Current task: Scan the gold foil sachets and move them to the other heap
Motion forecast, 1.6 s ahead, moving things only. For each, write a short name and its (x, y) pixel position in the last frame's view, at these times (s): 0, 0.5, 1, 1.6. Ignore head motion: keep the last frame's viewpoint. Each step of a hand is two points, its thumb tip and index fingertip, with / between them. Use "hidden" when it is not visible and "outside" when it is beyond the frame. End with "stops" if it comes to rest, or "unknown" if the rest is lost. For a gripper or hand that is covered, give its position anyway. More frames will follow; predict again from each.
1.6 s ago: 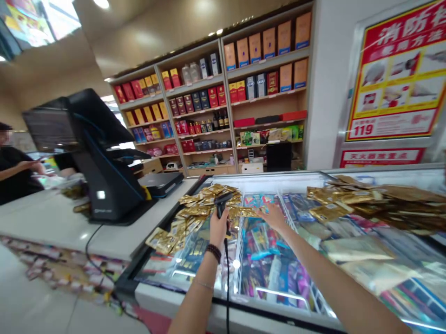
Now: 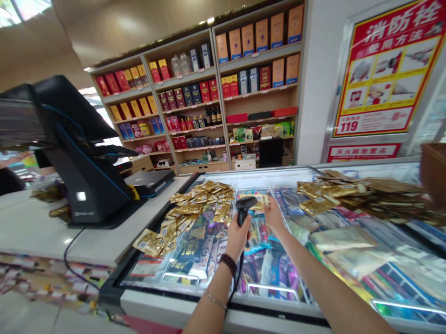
black handheld barcode scanner: (244, 207) (265, 200) (270, 204) (208, 200)
gold foil sachet: (256, 201) (332, 187) (394, 182) hidden
left hand: (254, 210)/(246, 220) (277, 204)/(268, 215) (283, 210)/(272, 220) (218, 199)/(214, 210)
right hand: (261, 204)/(260, 196) (334, 190)/(350, 190) (373, 180)/(379, 182) (267, 193)/(269, 190)

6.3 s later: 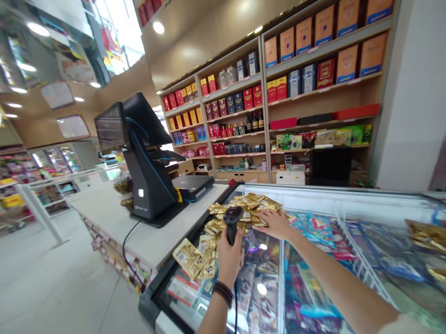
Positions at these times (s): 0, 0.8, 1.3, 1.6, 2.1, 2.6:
black handheld barcode scanner: (232, 221) (258, 227) (276, 235) (273, 234) (329, 237) (342, 250)
bunch of gold foil sachets: (259, 210) (322, 258) (356, 274) stops
gold foil sachet: hidden hidden hidden (361, 271) (381, 246) (381, 251)
left hand: (244, 226)/(237, 236) (272, 232)/(261, 244) (294, 244)/(278, 253) (291, 242)/(276, 252) (359, 249)/(330, 256) (376, 270)/(346, 279)
right hand: (254, 226)/(252, 216) (339, 271)/(336, 270) (356, 279)/(364, 281) (361, 277)/(366, 266) (398, 250)/(392, 246) (393, 253)/(383, 247)

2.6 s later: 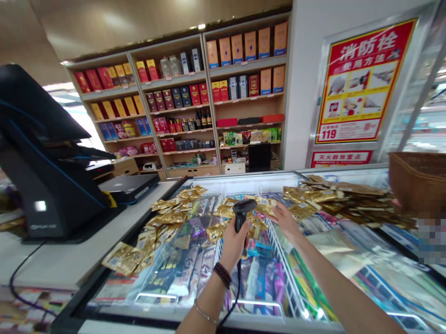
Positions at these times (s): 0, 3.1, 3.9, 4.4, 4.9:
black handheld barcode scanner: (242, 211) (226, 203) (221, 212) (226, 212) (229, 211)
gold foil sachet: hidden hidden (253, 215) (251, 211) (270, 201)
left hand: (253, 216)/(244, 228) (238, 206)/(230, 214) (232, 214)/(224, 224) (237, 216)/(228, 223) (240, 214)/(231, 223)
right hand: (268, 205)/(269, 204) (281, 202)/(284, 199) (255, 216)/(258, 218) (245, 213)/(257, 211) (272, 201)/(277, 200)

